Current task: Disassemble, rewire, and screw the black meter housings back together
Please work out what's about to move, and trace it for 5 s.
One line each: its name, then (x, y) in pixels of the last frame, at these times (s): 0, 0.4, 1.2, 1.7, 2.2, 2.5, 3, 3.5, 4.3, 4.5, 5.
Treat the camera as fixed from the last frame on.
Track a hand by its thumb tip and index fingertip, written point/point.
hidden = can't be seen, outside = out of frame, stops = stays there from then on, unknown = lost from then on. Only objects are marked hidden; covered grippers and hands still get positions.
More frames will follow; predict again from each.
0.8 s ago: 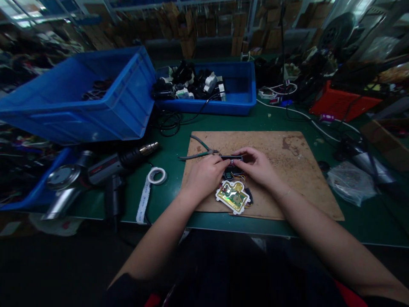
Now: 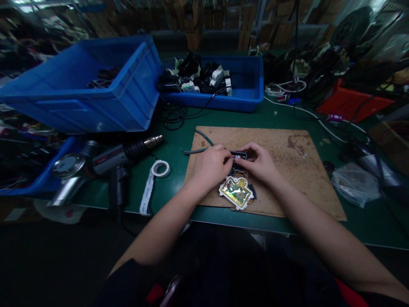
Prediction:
black meter housing: (238, 159) (233, 159) (240, 160) (243, 160) (245, 160) (244, 161) (240, 161) (242, 161) (246, 160) stops
white meter cover with circuit board: (236, 192) (235, 192) (231, 193) (225, 189) (220, 188) (221, 188) (217, 183) (220, 181) (218, 184) stops
left hand: (232, 158)/(230, 160) (223, 173)/(220, 167) (234, 169)/(228, 168) (237, 162)/(239, 162) (235, 163)/(241, 161) (238, 160)/(240, 162) (236, 160)/(236, 147) (236, 169)/(234, 161) (242, 168)/(241, 166) (247, 172)/(248, 171) (243, 164)/(244, 161)
right hand: (235, 161)/(239, 153) (235, 160)/(239, 153) (243, 161)/(245, 153) (243, 160)/(245, 153) (247, 162)/(247, 153) (245, 162)/(246, 153) stops

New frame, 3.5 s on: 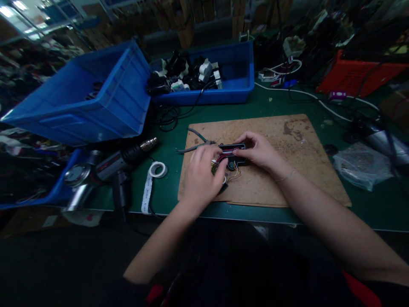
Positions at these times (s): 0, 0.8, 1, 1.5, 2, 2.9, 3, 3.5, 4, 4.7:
left hand: (224, 162)/(222, 154) (229, 161)/(230, 159) (236, 165)/(237, 163) (232, 157)/(234, 154) (229, 156)/(231, 153) (226, 156)/(230, 143) (226, 158)/(232, 147) (228, 158)/(233, 151) (224, 160)/(237, 153) (230, 156)/(236, 152)

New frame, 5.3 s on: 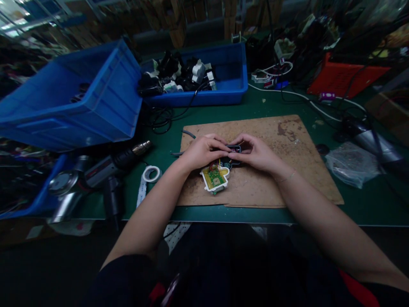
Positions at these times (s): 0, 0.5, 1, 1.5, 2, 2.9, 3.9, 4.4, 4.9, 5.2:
black meter housing: (232, 153) (229, 152) (227, 155) (227, 154) (231, 150) (230, 164) (227, 144) stops
white meter cover with circuit board: (215, 178) (215, 176) (214, 176) (215, 175) (228, 161) (228, 149) (229, 126) (228, 127) (228, 127) (228, 130)
left hand: (227, 154)/(230, 151) (228, 154)/(225, 141) (197, 153)/(199, 142) (205, 180)/(206, 167) (215, 167)/(219, 154) (221, 160)/(220, 138) (215, 124)/(221, 127) (206, 127)/(209, 126) (224, 145)/(223, 137) (230, 145)/(229, 137)
right hand: (230, 157)/(232, 148) (229, 154)/(233, 147) (229, 154)/(232, 147) (229, 154)/(232, 147) (234, 157)/(229, 149) (236, 175)/(228, 155) (228, 154)/(228, 142) (227, 154)/(229, 142) stops

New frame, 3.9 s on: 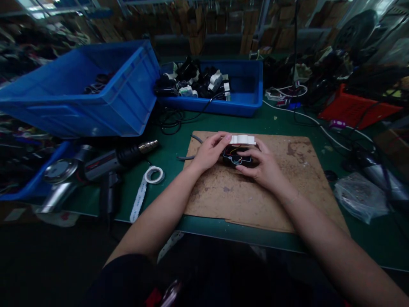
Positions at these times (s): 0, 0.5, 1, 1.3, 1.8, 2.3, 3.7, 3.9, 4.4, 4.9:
left hand: (230, 136)/(233, 139) (219, 137)/(222, 136) (236, 158)/(235, 150) (242, 160)/(240, 151) (237, 166)/(232, 153) (241, 157)/(238, 157) (239, 147)/(241, 141) (236, 140)/(241, 142) (237, 145)/(243, 141) (236, 150)/(243, 141)

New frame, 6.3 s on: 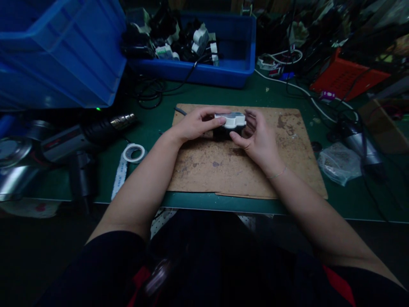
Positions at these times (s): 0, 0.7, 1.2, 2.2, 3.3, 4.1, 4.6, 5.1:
black meter housing: (227, 132) (227, 136) (227, 135) (240, 140) (238, 181) (237, 188) stops
white meter cover with circuit board: (231, 120) (231, 124) (230, 124) (229, 136) hidden (238, 174) stops
electric screwdriver: (359, 145) (359, 145) (359, 145) (359, 145) (359, 145) (353, 133) outside outside
left hand: (227, 122)/(233, 113) (225, 132)/(230, 118) (224, 134)/(228, 119) (227, 142)/(228, 125) (216, 187)/(232, 179) (225, 194)/(242, 192) (226, 195)/(243, 191) (228, 197)/(241, 191)
right hand: (230, 136)/(239, 112) (229, 141)/(236, 116) (229, 143)/(236, 118) (231, 154)/(235, 128) (237, 204)/(244, 167) (357, 136)/(364, 128) outside unknown

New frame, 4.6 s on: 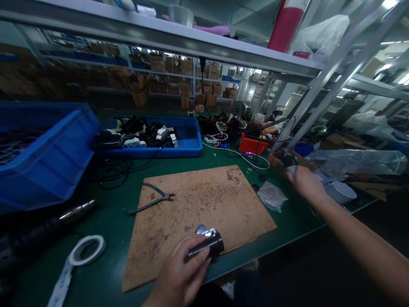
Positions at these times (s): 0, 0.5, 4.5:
electric screwdriver: (292, 166) (344, 177) (251, 193)
left hand: (200, 258)/(211, 248) (202, 261)/(210, 248) (216, 255)/(204, 237)
right hand: (289, 174)/(297, 171) (360, 159)/(367, 150) (204, 211)/(216, 211)

